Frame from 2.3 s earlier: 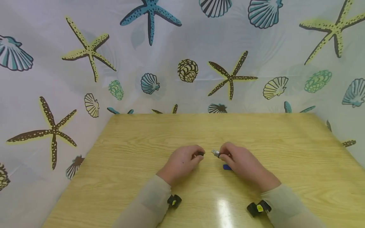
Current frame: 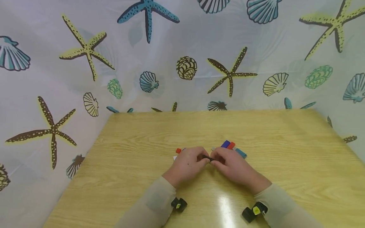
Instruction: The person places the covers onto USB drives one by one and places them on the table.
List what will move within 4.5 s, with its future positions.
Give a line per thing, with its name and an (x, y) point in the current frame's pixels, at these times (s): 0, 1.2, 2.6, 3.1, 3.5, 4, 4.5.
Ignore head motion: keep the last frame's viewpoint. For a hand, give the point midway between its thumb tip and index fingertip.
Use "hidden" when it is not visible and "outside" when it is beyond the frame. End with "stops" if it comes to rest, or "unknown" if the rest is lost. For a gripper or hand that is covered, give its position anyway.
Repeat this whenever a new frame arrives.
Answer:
black USB drive: (212, 160) (236, 143) (238, 138) stops
black USB cap: (206, 158) (232, 140) (235, 135) stops
dark blue USB cap: hidden hidden hidden (192, 164) (198, 159) (197, 154) (199, 156)
left hand: (209, 157) (204, 153) (193, 162) (194, 163) (200, 158) (202, 153) (203, 154)
right hand: (210, 158) (237, 141) (235, 142) (234, 143) (230, 143) (226, 142) (226, 143)

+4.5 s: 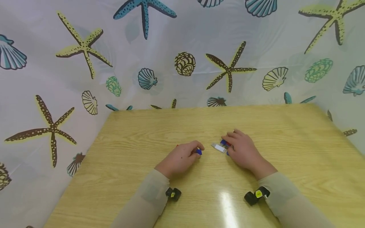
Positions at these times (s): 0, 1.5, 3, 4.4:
dark blue USB drive: (224, 142) (224, 144) (215, 146) (209, 152)
right hand: (225, 140) (224, 143) (215, 145) (209, 150)

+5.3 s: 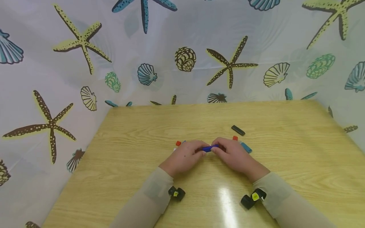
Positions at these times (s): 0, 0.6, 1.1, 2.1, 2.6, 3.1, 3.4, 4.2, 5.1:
dark blue USB drive: (213, 148) (214, 147) (213, 147) (219, 144) (230, 139) (229, 141) (227, 141) stops
dark blue USB cap: (206, 149) (207, 151) (206, 147) (212, 144) (223, 140) (225, 144) (223, 145) stops
left hand: (208, 148) (209, 151) (206, 147) (204, 146) (203, 146) (203, 146) (200, 143) (184, 140) (186, 144)
right hand: (211, 147) (211, 146) (211, 146) (217, 143) (225, 136) (229, 136) (228, 132) (233, 130) (239, 133)

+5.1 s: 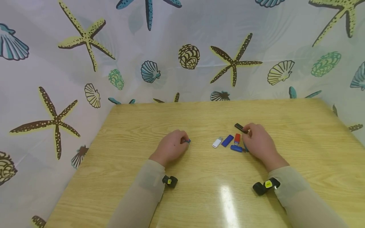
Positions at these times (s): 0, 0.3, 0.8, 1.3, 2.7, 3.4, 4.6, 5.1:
teal USB drive: hidden hidden (246, 139) (244, 137) (231, 136) (230, 137) (213, 145) (215, 147)
teal USB cap: (188, 141) (187, 141) (190, 143) (192, 144) (198, 142) (200, 147) (205, 142) (207, 146)
left hand: (189, 141) (189, 141) (191, 143) (194, 144) (200, 143) (201, 147) (208, 142) (209, 147)
right hand: (242, 131) (240, 135) (240, 136) (238, 135) (225, 134) (226, 136) (211, 144) (212, 145)

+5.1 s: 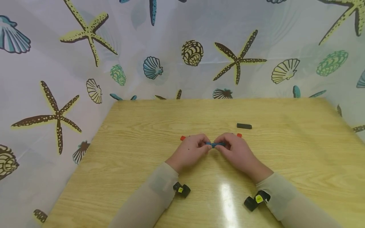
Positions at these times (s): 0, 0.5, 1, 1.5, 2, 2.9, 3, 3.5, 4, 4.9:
teal USB drive: (217, 145) (216, 143) (214, 144) (215, 147) (217, 145) (247, 135) (250, 140) stops
teal USB cap: (209, 144) (208, 141) (208, 145) (209, 147) (211, 145) (243, 136) (243, 139) stops
red USB cap: (182, 138) (182, 138) (182, 138) (182, 138) (182, 138) (182, 138) (182, 138) (182, 138) (181, 140) (193, 137)
left hand: (211, 145) (210, 142) (211, 146) (212, 149) (210, 145) (188, 130) (187, 132) (187, 138) (184, 140) (195, 137)
right hand: (215, 143) (217, 140) (214, 144) (211, 146) (217, 142) (244, 133) (244, 133) (242, 132) (237, 135) (234, 138)

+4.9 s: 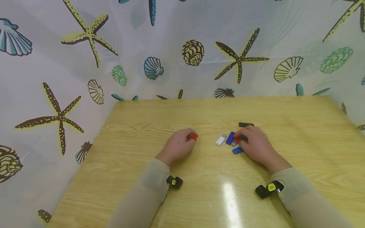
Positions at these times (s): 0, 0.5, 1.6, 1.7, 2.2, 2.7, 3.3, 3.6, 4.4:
red USB drive: (237, 140) (235, 140) (234, 139) (232, 138) (221, 146) (221, 149) (219, 147) (216, 150) (221, 146)
red USB cap: (194, 137) (202, 144) (202, 143) (203, 142) (207, 145) (208, 148) (208, 148) (209, 148) (212, 147)
left hand: (196, 137) (204, 144) (205, 144) (205, 144) (209, 146) (210, 148) (210, 148) (211, 149) (215, 149)
right hand: (236, 138) (234, 139) (230, 139) (227, 139) (218, 146) (218, 147) (218, 146) (214, 148) (214, 145)

